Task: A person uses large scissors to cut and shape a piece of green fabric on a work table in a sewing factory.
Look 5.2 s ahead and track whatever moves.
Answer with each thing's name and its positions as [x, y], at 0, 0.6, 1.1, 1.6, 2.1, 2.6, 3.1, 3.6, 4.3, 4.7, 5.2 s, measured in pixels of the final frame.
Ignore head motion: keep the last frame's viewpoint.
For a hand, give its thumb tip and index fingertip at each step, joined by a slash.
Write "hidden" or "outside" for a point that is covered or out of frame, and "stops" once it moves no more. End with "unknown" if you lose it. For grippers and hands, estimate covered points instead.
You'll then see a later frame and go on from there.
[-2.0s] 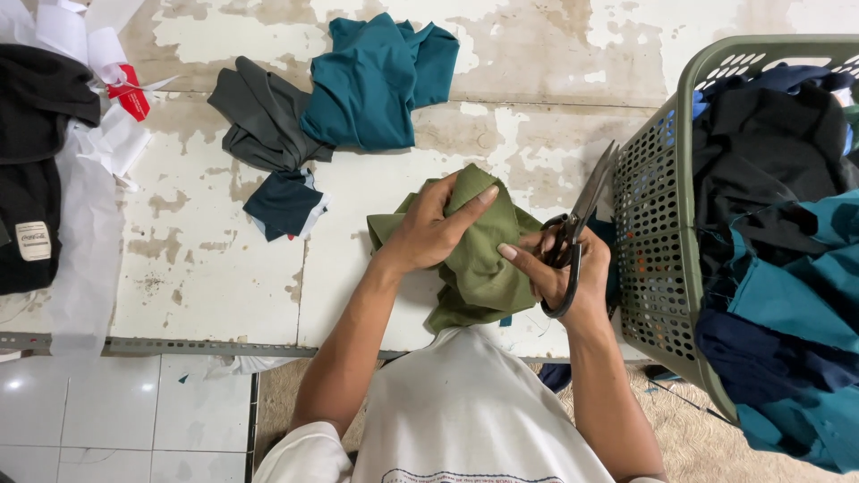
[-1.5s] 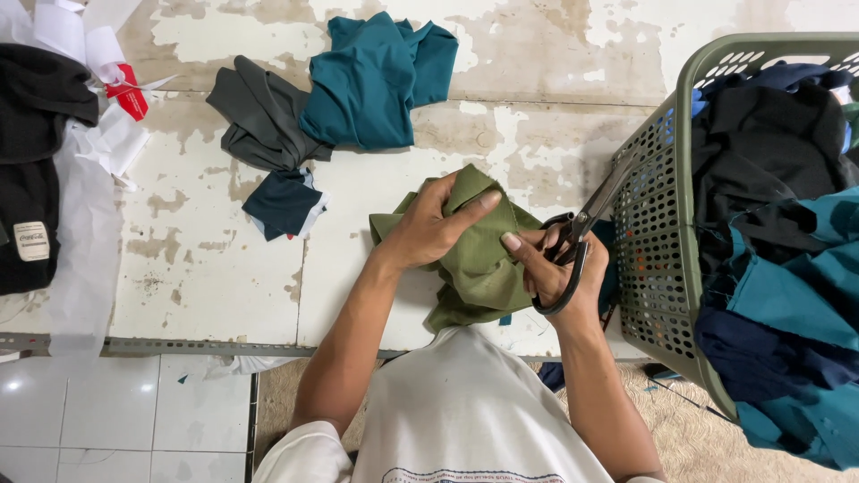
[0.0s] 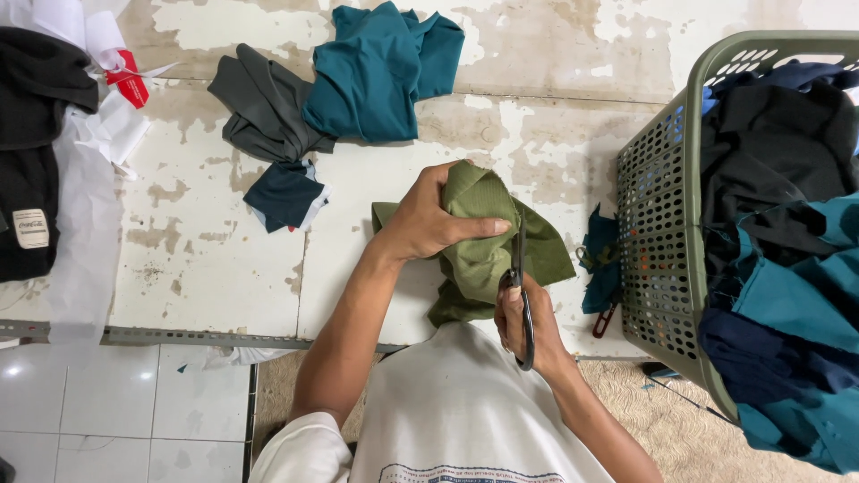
large black-handled scissors: [518, 275] [519, 274] [519, 274] [520, 276] [519, 278] [520, 278] [520, 277] [519, 275] [584, 241] [570, 248] [577, 256]
left hand: [509, 229]/[492, 204] [507, 228]/[495, 203] [507, 229]/[496, 202] [505, 230]/[494, 201] [502, 238]/[494, 209] [502, 238]/[495, 208] [502, 237]/[493, 210] [502, 238]/[493, 211] [500, 229]/[486, 229] [492, 212]/[483, 220] [497, 220]/[493, 216]
right hand: [514, 283]/[496, 304] [508, 283]/[499, 309] [509, 283]/[502, 310] [520, 288]/[495, 302] [519, 290]/[496, 306] [513, 286]/[502, 311] [510, 288]/[503, 310] [505, 288]/[499, 311] [507, 247]/[543, 254] [500, 257]/[535, 266] [504, 257]/[533, 269]

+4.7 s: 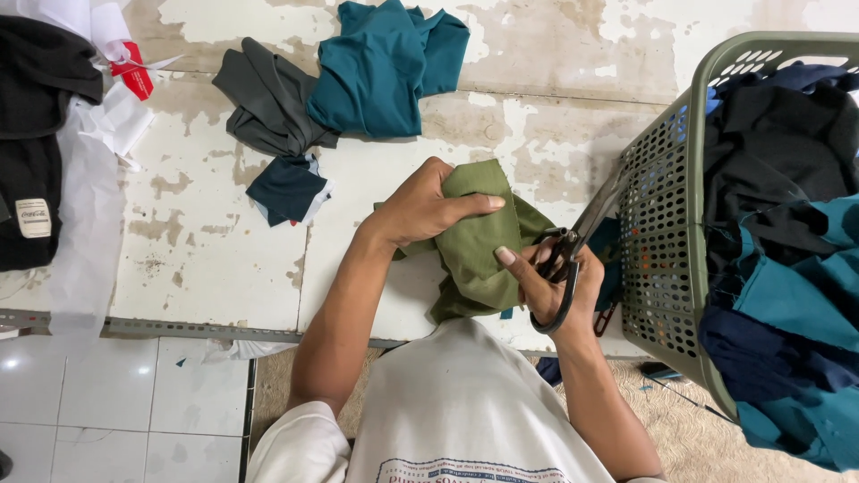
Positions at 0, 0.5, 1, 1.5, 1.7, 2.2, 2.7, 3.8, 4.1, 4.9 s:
large black-handled scissors: [573, 243] [581, 250] [591, 243] [607, 241] [602, 236] [615, 228] [609, 228] [612, 232] [545, 264] [529, 269]
left hand: [496, 205]/[487, 213] [501, 213]/[497, 209] [500, 234]/[494, 215] [505, 230]/[496, 211] [510, 232]/[502, 214] [510, 228]/[502, 211] [510, 225]/[502, 206] [507, 214]/[497, 201] stops
right hand: [504, 251]/[538, 260] [507, 250]/[536, 263] [524, 238]/[551, 253] [542, 231]/[565, 250] [527, 231]/[559, 249] [541, 222]/[573, 241] [536, 222]/[568, 239] [557, 224]/[575, 242] [529, 276]/[518, 279] [518, 273]/[509, 293]

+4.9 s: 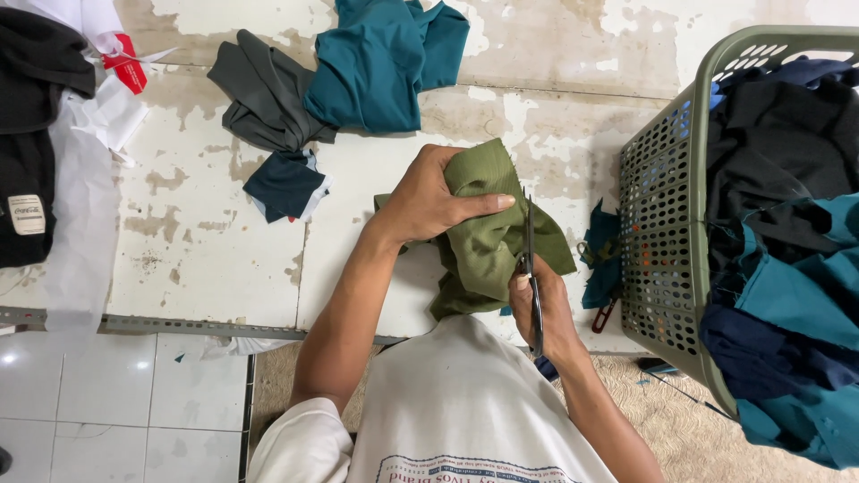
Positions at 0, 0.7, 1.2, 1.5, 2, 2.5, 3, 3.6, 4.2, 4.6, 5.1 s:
left hand: [508, 207]/[498, 194] [509, 206]/[499, 193] [510, 205]/[498, 193] [510, 205]/[499, 193] [510, 204]/[499, 191] [509, 216]/[500, 196] [510, 217]/[504, 197] [510, 214]/[505, 196] [511, 211]/[504, 198] [507, 209]/[500, 204] [504, 213]/[492, 212]

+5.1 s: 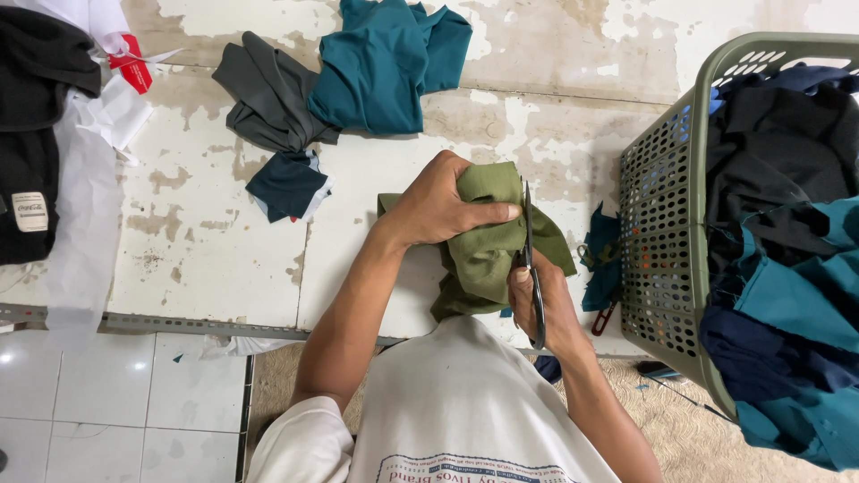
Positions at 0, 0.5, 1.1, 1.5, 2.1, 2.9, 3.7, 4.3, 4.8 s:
left hand: [506, 213]/[495, 212] [507, 212]/[498, 211] [510, 208]/[497, 218] [514, 215]/[498, 224] [518, 211]/[510, 216] [517, 209]/[507, 216] [511, 208]/[504, 215] [516, 206]/[508, 213] [518, 198]/[512, 205]
right hand: [522, 261]/[510, 288] [515, 265]/[509, 290] [529, 269]/[509, 284] [529, 279]/[508, 288] [528, 274]/[509, 288] [528, 265]/[508, 285] [521, 262]/[510, 288] [515, 260]/[510, 285] [525, 264]/[505, 281]

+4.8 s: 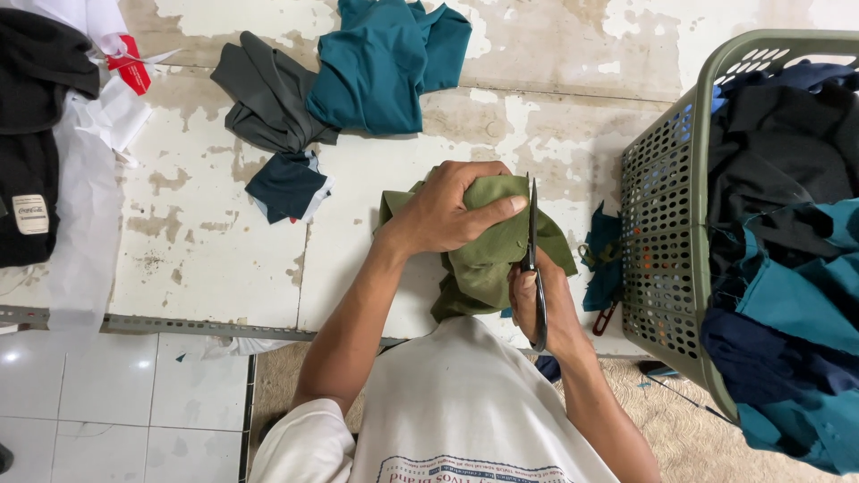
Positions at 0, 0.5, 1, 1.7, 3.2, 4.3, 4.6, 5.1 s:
olive green fabric: [487, 243] [487, 245] [487, 245] [487, 245] [460, 253] [434, 242] [455, 240] [443, 235]
large black-handled scissors: [533, 255] [532, 253] [534, 252] [531, 251] [560, 226] [523, 250] [550, 247] [609, 249]
left hand: [517, 201]/[511, 208] [516, 202]/[503, 215] [519, 203]/[506, 218] [520, 201]/[505, 215] [485, 248]/[502, 234] [384, 237]/[353, 213] [477, 306]/[435, 273] [393, 244]/[393, 244]
right hand: [524, 267]/[505, 283] [524, 261]/[505, 284] [522, 259]/[504, 281] [512, 258]/[504, 282] [506, 223]/[510, 247] [469, 244]/[490, 258] [496, 236]/[515, 251] [555, 237]/[575, 253]

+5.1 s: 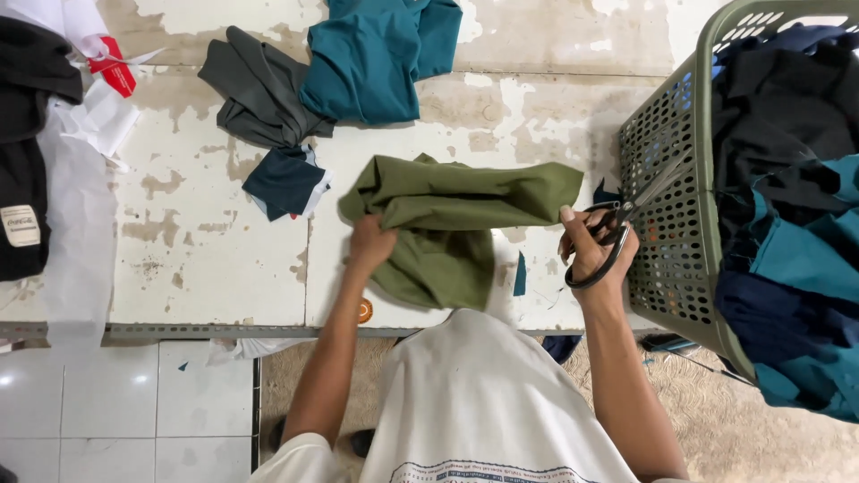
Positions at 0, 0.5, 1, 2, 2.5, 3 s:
olive green fabric: [450, 217] [376, 225] [393, 234] [419, 228] stops
large black-handled scissors: [621, 217] [569, 265] [567, 290] [609, 247] [624, 252] [631, 243]
left hand: [398, 231]/[397, 232] [424, 275]/[396, 263] [486, 231]/[501, 231] [512, 255]/[504, 232] [516, 254]/[510, 230] [510, 256]/[501, 231]
right hand: [566, 210]/[587, 224] [532, 262]/[545, 273] [519, 272]/[540, 288] [533, 268]/[570, 267] [543, 260]/[579, 267] [553, 249]/[587, 259]

